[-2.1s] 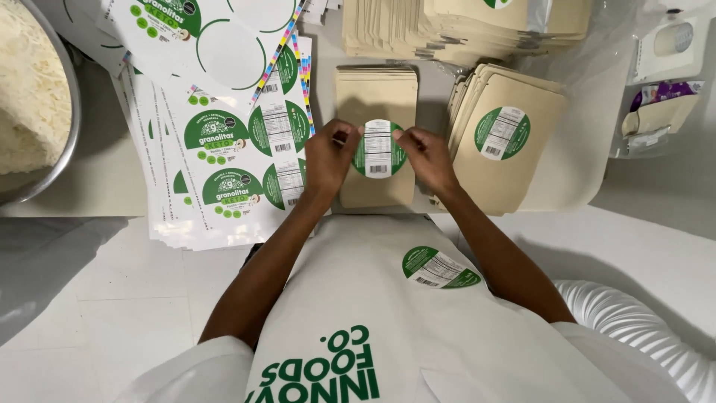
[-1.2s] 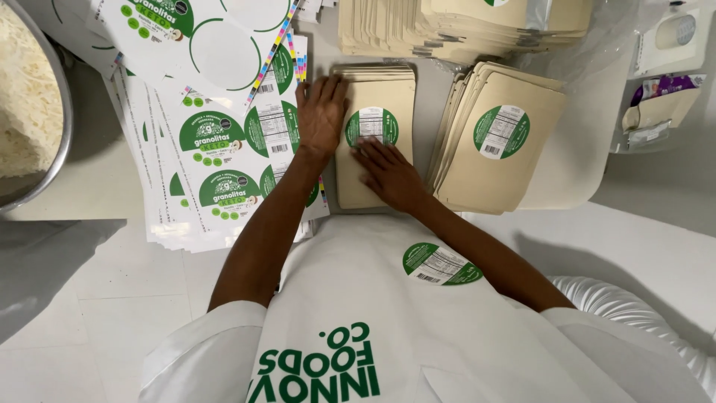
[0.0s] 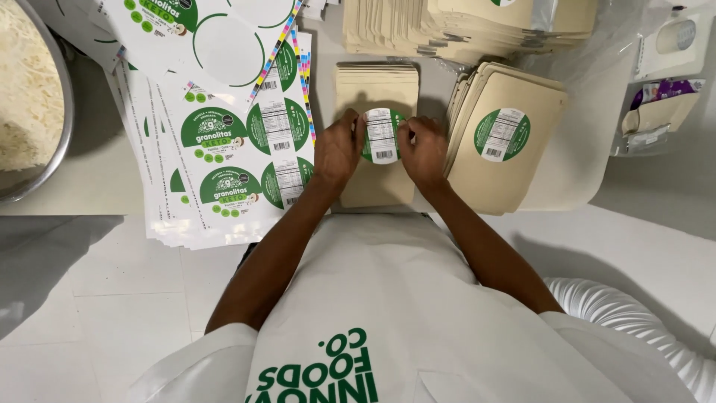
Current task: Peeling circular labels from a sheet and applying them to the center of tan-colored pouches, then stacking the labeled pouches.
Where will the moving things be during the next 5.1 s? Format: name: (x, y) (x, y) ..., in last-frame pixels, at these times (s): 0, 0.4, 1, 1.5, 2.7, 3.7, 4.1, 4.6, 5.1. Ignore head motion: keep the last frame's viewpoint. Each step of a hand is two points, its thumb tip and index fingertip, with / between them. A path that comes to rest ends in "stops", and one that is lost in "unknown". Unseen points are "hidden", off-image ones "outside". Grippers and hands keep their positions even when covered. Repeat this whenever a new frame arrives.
round green nutrition label: (381, 135) (375, 131) (382, 136) (514, 125) (505, 128) stops
round green nutrition label: (288, 181) (288, 181) (288, 181) (288, 181) (298, 161) (432, 255) stops
round green nutrition label: (277, 125) (277, 125) (277, 125) (277, 125) (277, 125) (316, 132) (340, 275) (344, 251) (344, 251)
round green nutrition label: (281, 67) (281, 67) (281, 67) (281, 67) (281, 67) (297, 68) (318, 77) (319, 87) (143, 54)
tan paper pouch: (377, 143) (377, 143) (385, 149) (516, 136) (505, 141) stops
white sheet of green labels: (201, 27) (201, 27) (201, 27) (186, 15) hidden hidden hidden hidden hidden
white sheet of green labels: (242, 135) (242, 135) (242, 135) (242, 135) (263, 138) (295, 148) (306, 145) (302, 156) (273, 83)
left hand: (362, 119)/(360, 126) (356, 115)/(350, 112) (360, 101)/(360, 94) (249, 49)/(216, 4) (253, 189)/(262, 184) (275, 163)/(283, 174) (298, 354)/(320, 296) (323, 138)/(323, 107) (66, 88)/(103, 86)
right hand: (405, 120)/(408, 143) (395, 121)/(405, 136) (401, 152)/(436, 128) (537, 159)/(539, 154) (351, 193)/(346, 187) (347, 173)/(344, 166) (345, 125)/(337, 110) (328, 134)/(323, 119) (338, 89)/(345, 81)

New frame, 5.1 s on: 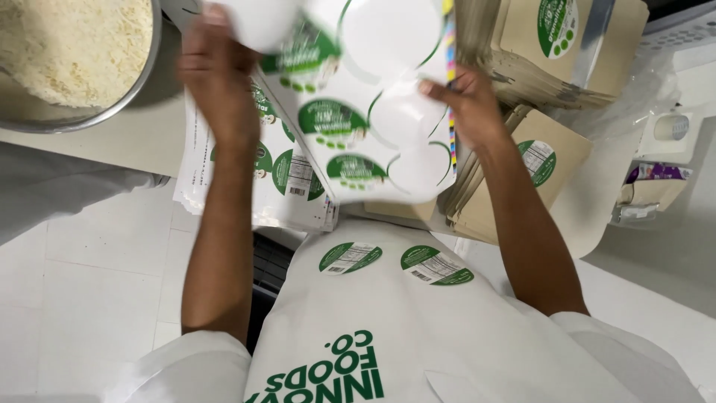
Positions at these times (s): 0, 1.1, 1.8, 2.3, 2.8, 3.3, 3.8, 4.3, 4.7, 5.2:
round green nutrition label: (436, 265) (436, 265) (436, 265) (436, 265) (436, 265) (436, 265) (436, 265) (436, 265) (444, 278) (417, 174)
round green nutrition label: (350, 259) (350, 259) (350, 259) (350, 259) (364, 259) (406, 161) (407, 149) (414, 146) (527, 159) (538, 164)
round green nutrition label: (260, 18) (422, 155) (421, 144) (421, 149) (528, 163) (534, 160) (534, 160) (534, 160) hidden hidden
tan paper pouch: (429, 145) (429, 145) (429, 145) (428, 159) (527, 174) (533, 171) (533, 171) (533, 171) hidden hidden
tan paper pouch: hidden hidden hidden hidden (420, 151) (420, 151) (420, 151) (419, 157) (529, 167) (536, 175)
white sheet of green labels: (352, 73) (295, 13) stops
left hand: (212, 21)/(233, 31) (412, 133)/(398, 144) (395, 118)/(403, 104) (412, 116)/(411, 103) (385, 241)/(382, 237) (408, 132)/(398, 124) (404, 125)/(401, 113) (401, 110)/(407, 103) (468, 237)/(452, 241) (418, 139)/(414, 143)
right hand: (417, 86)/(422, 82) (443, 140)/(444, 155) (400, 179)/(394, 156) (428, 171)/(460, 140) (549, 191)/(578, 190) (444, 143)/(441, 158) (435, 132)/(444, 142) (414, 186)/(429, 151) (549, 196)/(554, 186) (450, 147)/(445, 162)

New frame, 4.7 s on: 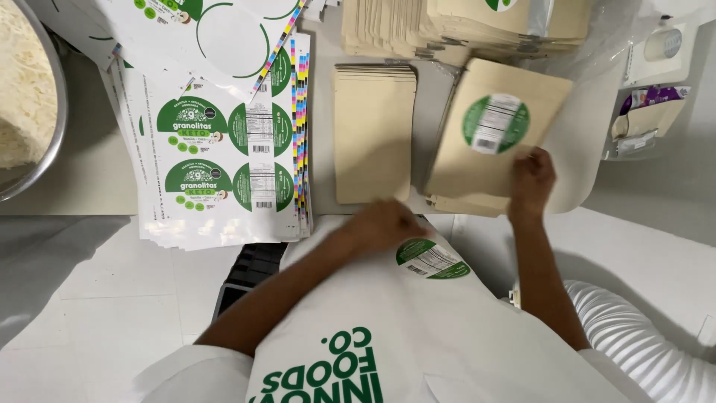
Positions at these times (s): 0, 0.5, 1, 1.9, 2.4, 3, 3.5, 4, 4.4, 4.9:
round green nutrition label: (432, 259) (388, 156) (373, 128) (494, 120) (515, 146) (582, 141) (582, 148) stops
round green nutrition label: (263, 187) (263, 187) (263, 187) (263, 187) (263, 187) (263, 187) (263, 187) (263, 187) (263, 187) (301, 183)
round green nutrition label: (260, 129) (260, 129) (260, 129) (260, 129) (260, 129) (260, 129) (260, 129) (260, 129) (260, 129) (286, 126)
tan paper pouch: (374, 140) (374, 140) (374, 140) (498, 132) (521, 160) (585, 149) (585, 155) stops
stack of labeled tan pouches: (489, 148) (489, 148) (489, 148) (489, 148) (522, 155) (578, 145) (575, 150) stops
white sheet of green labels: (205, 22) (205, 22) (205, 22) (205, 22) (205, 22) (205, 22) (185, 10) hidden hidden hidden
white sheet of green labels: (220, 131) (220, 131) (220, 131) (220, 131) (220, 131) (220, 131) (220, 131) (220, 131) (228, 145) (251, 141)
left hand: (430, 232)/(418, 235) (366, 133)/(363, 136) (353, 111)/(347, 109) (496, 137)/(445, 95) (543, 161)/(487, 127) (368, 154)/(349, 134) (239, 33)/outside (280, 257)/(290, 214) (305, 242)/(282, 209) (318, 233)/(308, 219)
right hand: (522, 161)/(526, 149) (406, 131)/(404, 148) (383, 103)/(401, 106) (523, 153)/(556, 142) (532, 157)/(536, 155) (598, 157)/(600, 150) (540, 167)/(552, 155) (389, 181)/(391, 168) (323, 214)/(324, 221) (323, 212)/(319, 207)

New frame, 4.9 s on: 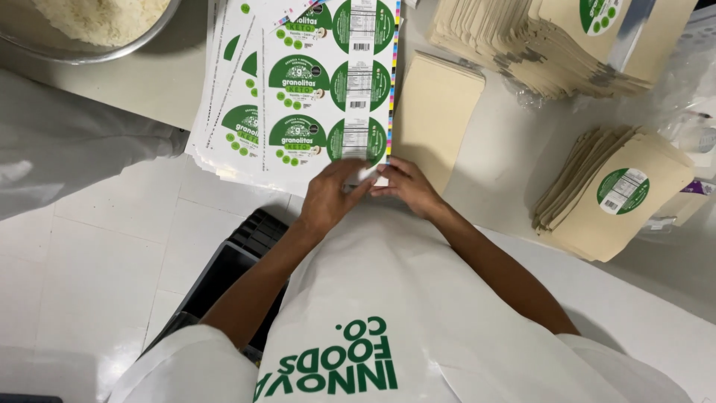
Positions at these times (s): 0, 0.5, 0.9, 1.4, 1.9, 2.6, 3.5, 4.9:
round green nutrition label: (357, 142) (373, 140) (436, 206) (461, 252) stops
round green nutrition label: (360, 85) (375, 85) (399, 107) (400, 111) (358, 196) (360, 233) stops
round green nutrition label: (364, 26) (374, 24) (393, 48) (406, 54) (428, 54) (434, 43) (352, 9) (444, 105)
white sheet of green labels: (327, 86) (341, 89) (364, 113) (368, 115) (385, 116) (392, 114) outside outside
left hand: (372, 179)/(367, 164) (374, 155)/(371, 152) (434, 221)/(440, 215) (416, 135)/(416, 121) (370, 189)/(372, 194) (429, 58)/(437, 45) (338, 26)/(331, 3) (420, 73)/(426, 60)
right hand: (379, 166)/(372, 165) (389, 171)/(382, 161) (436, 159)/(432, 157) (409, 144)/(408, 131) (444, 117)/(436, 113) (438, 78)/(429, 62) outside/(424, 14) (417, 142)/(415, 119)

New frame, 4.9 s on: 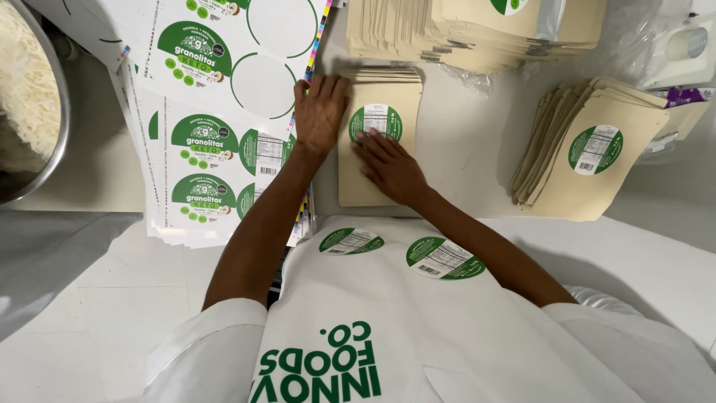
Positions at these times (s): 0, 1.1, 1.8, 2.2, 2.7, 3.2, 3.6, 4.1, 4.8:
round green nutrition label: (444, 259) (444, 259) (444, 259) (444, 259) (397, 159) (377, 129) (377, 126) (414, 125) (473, 140)
round green nutrition label: (351, 241) (376, 143) (378, 130) (409, 133) (469, 140) (469, 140) (469, 140) (469, 140) hidden
round green nutrition label: (375, 127) (463, 135) (463, 135) (463, 135) hidden hidden hidden hidden hidden
tan paper pouch: hidden (378, 142) (378, 142) (408, 144) (469, 151) (469, 151) (469, 151) (469, 151) hidden
tan paper pouch: hidden hidden hidden hidden (378, 138) (378, 138) (378, 138) (415, 137) (472, 151)
white sheet of green labels: (241, 28) (241, 28) (241, 28) (241, 28) (241, 28) (241, 28) (241, 28) (241, 28) (173, 36)
left hand: (344, 96)/(345, 83) (358, 121)/(351, 128) (352, 102)/(357, 84) (398, 147)/(366, 113) (373, 141)/(379, 139) (361, 115)/(359, 105) (346, 94)/(352, 73) (344, 72)/(303, 25) (289, 96)/(236, 52)
right hand: (361, 168)/(353, 145) (396, 122)/(397, 136) (364, 160)/(353, 138) (446, 146)/(449, 137) (459, 127)/(425, 150) (398, 116)/(403, 130) (359, 144)/(351, 121) (442, 137)/(453, 147) (500, 146)/(519, 136)

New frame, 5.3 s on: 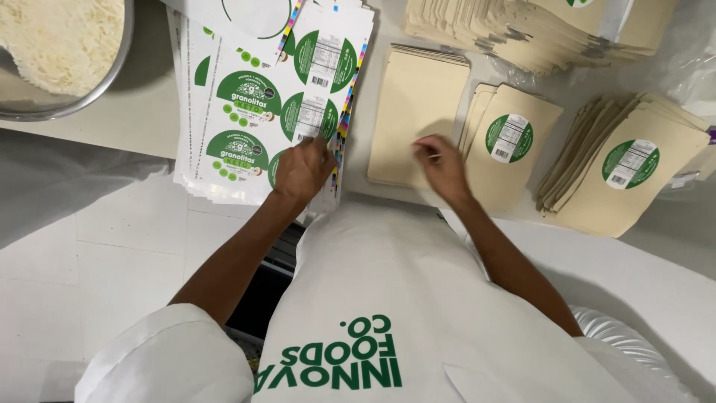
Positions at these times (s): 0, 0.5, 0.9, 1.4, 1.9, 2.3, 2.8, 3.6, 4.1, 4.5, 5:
round green nutrition label: (291, 169) (327, 159) (326, 160) (329, 159) (317, 147) (440, 287) (442, 246) stops
round green nutrition label: (309, 119) (332, 101) (331, 104) (334, 105) (347, 90) (376, 102) (374, 121) (345, 228) stops
round green nutrition label: (326, 60) (333, 40) (335, 41) (336, 42) (340, 29) (363, 40) (378, 60) (382, 47) (398, 36) (133, 3) (403, 101)
white sheet of green labels: (275, 109) (298, 101) (298, 103) (300, 106) (312, 101) (341, 112) (345, 129) (351, 119) (370, 110) (336, 8) outside
left hand: (327, 158)/(322, 158) (350, 191)/(344, 163) (328, 180)/(330, 176) (334, 182)/(332, 178) (286, 154)/(296, 158) (423, 324)/(430, 314) (379, 143)/(378, 139) (383, 97)/(374, 46) (386, 64)/(394, 47) (52, 4)/outside (414, 146)/(415, 114)
right hand: (416, 150)/(415, 143) (348, 181)/(343, 173) (341, 185)/(336, 178) (343, 183)/(340, 178) (369, 165)/(378, 170) (398, 131)/(402, 125) (391, 156)/(386, 142) (394, 106)/(392, 78) (402, 73)/(397, 67) outside (429, 81)/(420, 95)

